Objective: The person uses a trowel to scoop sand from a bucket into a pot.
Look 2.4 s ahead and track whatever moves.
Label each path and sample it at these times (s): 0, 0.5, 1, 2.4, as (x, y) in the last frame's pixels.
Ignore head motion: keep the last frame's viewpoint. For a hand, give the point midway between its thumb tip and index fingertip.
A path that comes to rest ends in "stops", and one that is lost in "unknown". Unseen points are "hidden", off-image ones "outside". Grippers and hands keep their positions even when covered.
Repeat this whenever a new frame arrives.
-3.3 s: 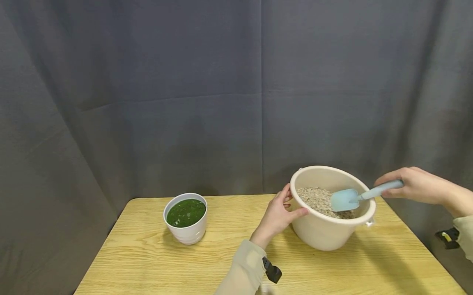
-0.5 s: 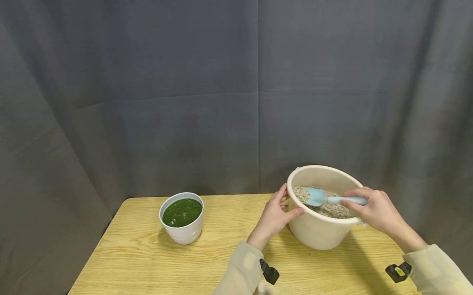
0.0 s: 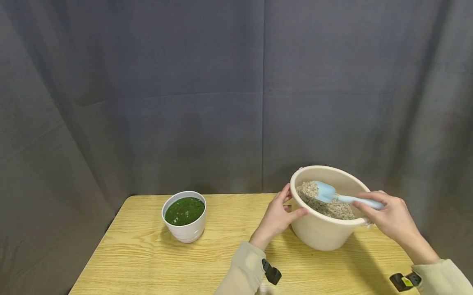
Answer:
light blue trowel: (334, 196) (338, 193) (340, 192) (323, 187)
left hand: (297, 191) (297, 192) (295, 192) (233, 195)

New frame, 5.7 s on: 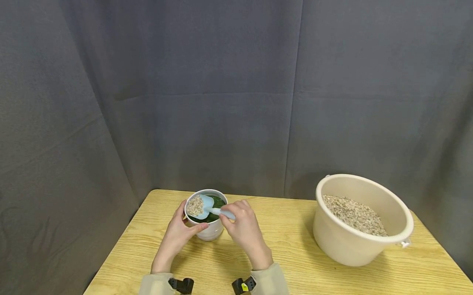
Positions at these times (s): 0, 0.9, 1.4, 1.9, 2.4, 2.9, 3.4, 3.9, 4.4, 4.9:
light blue trowel: (211, 210) (212, 208) (212, 209) (216, 208) (221, 202) (224, 198) (229, 199) (239, 199) (253, 199) (285, 199)
right hand: (222, 209) (222, 209) (227, 211) (232, 210) (236, 206) (239, 205) (244, 203) (255, 204) (270, 205) (302, 208)

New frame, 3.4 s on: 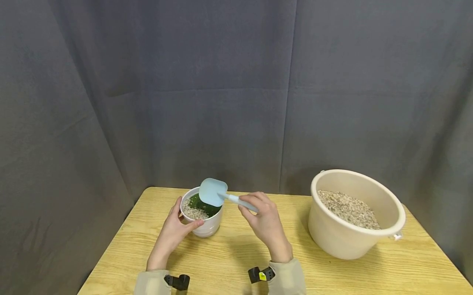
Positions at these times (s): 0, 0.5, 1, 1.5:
light blue trowel: (225, 196) (235, 195) (249, 196) (280, 195)
left hand: (195, 204) (195, 203) (194, 201) (201, 192)
right hand: (240, 200) (251, 200) (266, 201) (298, 203)

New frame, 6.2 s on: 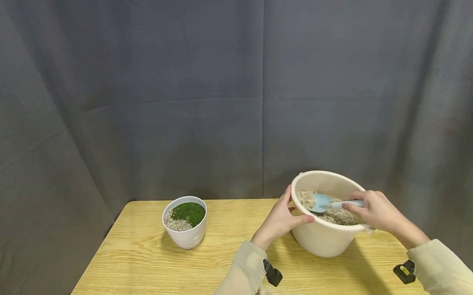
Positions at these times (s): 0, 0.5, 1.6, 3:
light blue trowel: (330, 205) (329, 203) (341, 203) (301, 192)
left hand: (300, 196) (299, 196) (299, 196) (226, 187)
right hand: (338, 202) (339, 199) (358, 206) (318, 195)

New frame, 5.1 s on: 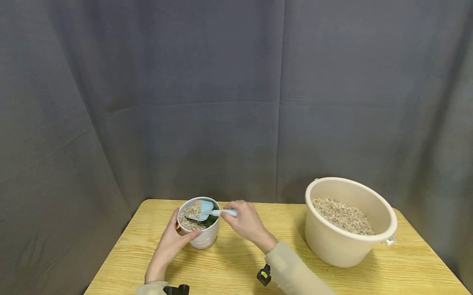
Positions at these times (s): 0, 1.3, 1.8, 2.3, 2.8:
light blue trowel: (211, 212) (215, 204) (216, 199) (217, 200) (243, 198)
right hand: (224, 208) (227, 204) (230, 200) (233, 203) (259, 198)

